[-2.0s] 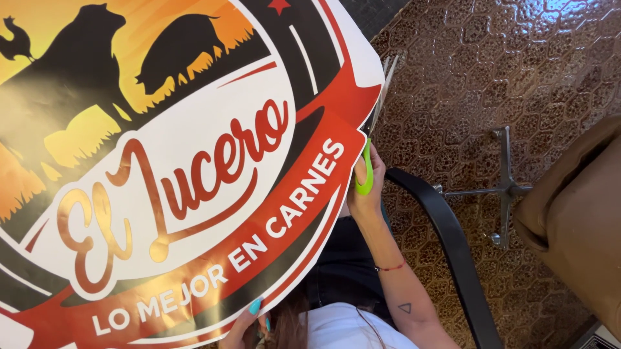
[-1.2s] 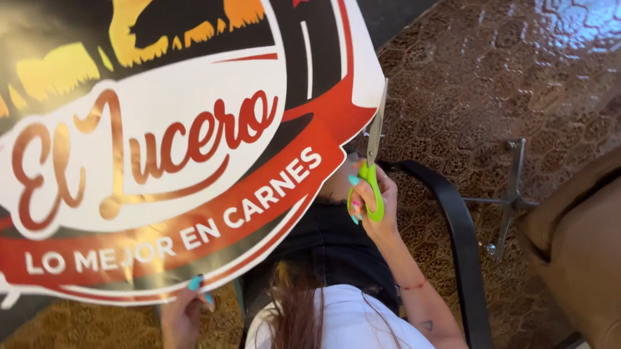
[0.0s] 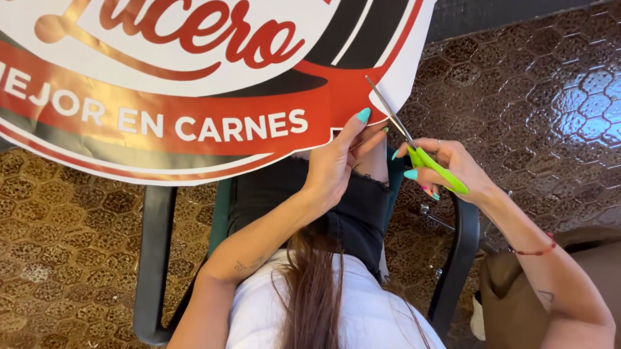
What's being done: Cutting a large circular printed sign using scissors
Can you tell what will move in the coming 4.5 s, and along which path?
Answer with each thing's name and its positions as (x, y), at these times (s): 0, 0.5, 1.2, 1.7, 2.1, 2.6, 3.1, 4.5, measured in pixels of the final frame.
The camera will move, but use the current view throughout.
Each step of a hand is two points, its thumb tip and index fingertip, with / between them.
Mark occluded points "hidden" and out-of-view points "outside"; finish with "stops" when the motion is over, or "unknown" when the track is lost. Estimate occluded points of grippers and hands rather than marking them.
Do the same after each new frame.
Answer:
large round printed sign: (199, 63) (215, 25) (231, 15) (232, 18) (229, 18) outside outside outside
green-handled scissors: (413, 146) (418, 120) (413, 114) (406, 104) (400, 106) (401, 91) (406, 67) (415, 52)
left hand: (369, 119)/(359, 100) (368, 91)/(355, 77) (368, 75)/(353, 64) (368, 80)/(353, 69) (366, 80)/(351, 68) (330, 83)/(347, 102) (341, 57)/(356, 90) (379, 38)/(358, 61)
right hand: (412, 176)/(403, 158) (424, 145)/(407, 131) (421, 134)/(404, 123) (410, 123)/(392, 112) (403, 128)/(389, 117) (399, 115)/(385, 107) (398, 88)/(387, 88) (391, 45)/(381, 60)

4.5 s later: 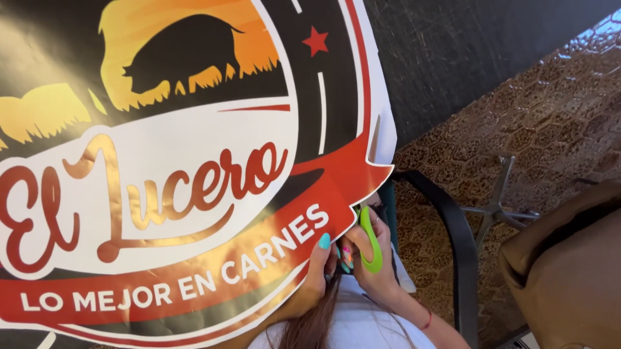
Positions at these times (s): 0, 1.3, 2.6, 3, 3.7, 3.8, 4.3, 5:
large round printed sign: (165, 136) (162, 134) (143, 137) (108, 134) (104, 143) (102, 147) (91, 136) (90, 132)
green-handled scissors: (367, 215) (372, 207) (381, 205) (390, 205) (402, 183) (403, 184) (387, 162) (375, 148)
left hand: (334, 243)/(327, 271) (330, 239)/(337, 265) (323, 247)/(334, 268) (324, 250)/(337, 273) (333, 261)/(345, 284) (332, 261)/(342, 284) (326, 256)/(337, 286) (318, 250)/(327, 281)
right hand: (345, 224)/(344, 230) (353, 209)/(348, 205) (356, 197)/(363, 207) (362, 197)/(370, 208) (385, 214)/(385, 208) (388, 219)/(388, 207) (370, 184)/(367, 159) (363, 171)/(355, 159)

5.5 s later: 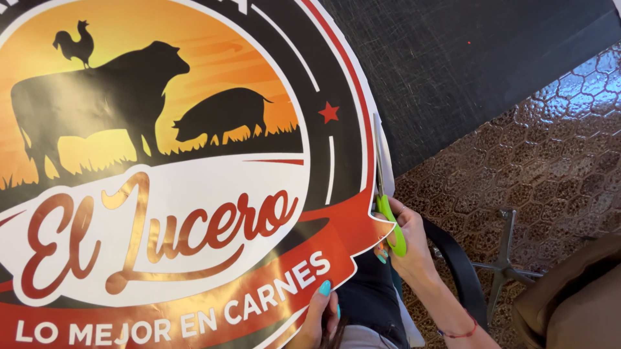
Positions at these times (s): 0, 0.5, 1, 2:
large round printed sign: (157, 167) (153, 168) (145, 168) (140, 164)
green-handled scissors: (381, 194) (381, 178) (380, 178) (372, 159)
left hand: (326, 282)/(334, 311) (324, 283)/(333, 314) (321, 284)/(329, 315) (316, 282)/(322, 314)
right hand: (373, 213)/(367, 198) (369, 198)/(362, 183) (368, 198)/(366, 191) (363, 183)/(357, 174)

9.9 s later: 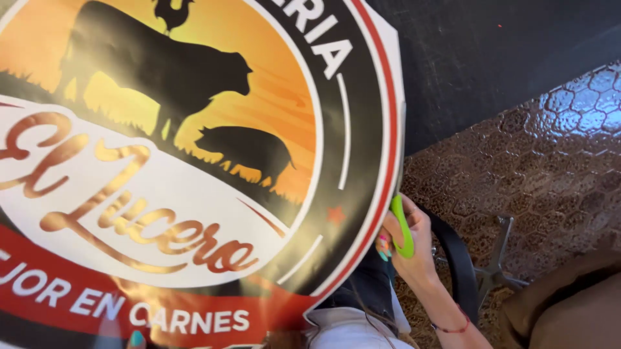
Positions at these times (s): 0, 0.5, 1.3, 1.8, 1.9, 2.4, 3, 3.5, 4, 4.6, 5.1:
large round printed sign: hidden hidden (207, 124) (207, 127) (207, 128) (205, 128) (207, 128) (207, 129) (205, 137) stops
right hand: (375, 209)/(378, 194) (390, 201)/(386, 195) stops

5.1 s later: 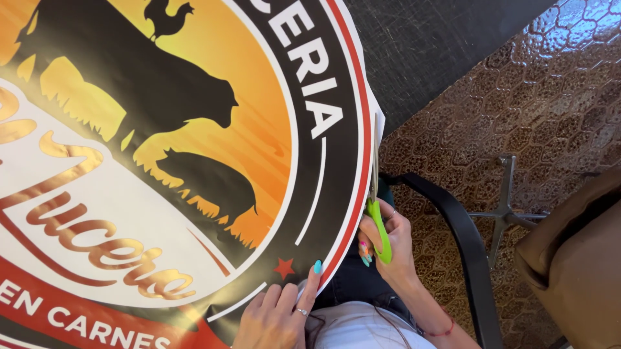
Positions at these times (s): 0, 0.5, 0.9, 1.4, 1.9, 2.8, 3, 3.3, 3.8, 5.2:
large round printed sign: (150, 165) (150, 165) (154, 165) (157, 166) (159, 168) (170, 173) (172, 174) stops
green-handled scissors: (374, 198) (371, 201) (374, 190) (375, 192) (377, 195) (387, 188) (389, 188) (391, 189) (392, 178) (387, 180)
left hand: (287, 299)/(314, 265) (294, 293)/(315, 256) (290, 299)/(311, 270) (277, 299)/(310, 269) (280, 299)/(309, 275) (295, 310)/(312, 284) (293, 309)/(313, 284) (297, 308)/(314, 283) (311, 305)/(316, 285) (296, 323)/(305, 293)
right hand: (356, 216)/(352, 209) (355, 218)/(352, 209) (361, 208)/(355, 196) (360, 209)/(357, 202) (364, 214)/(359, 204) (374, 207)/(371, 203) (376, 209)/(373, 202) (377, 208)/(375, 197) (379, 198)/(375, 184) (375, 198)/(371, 187)

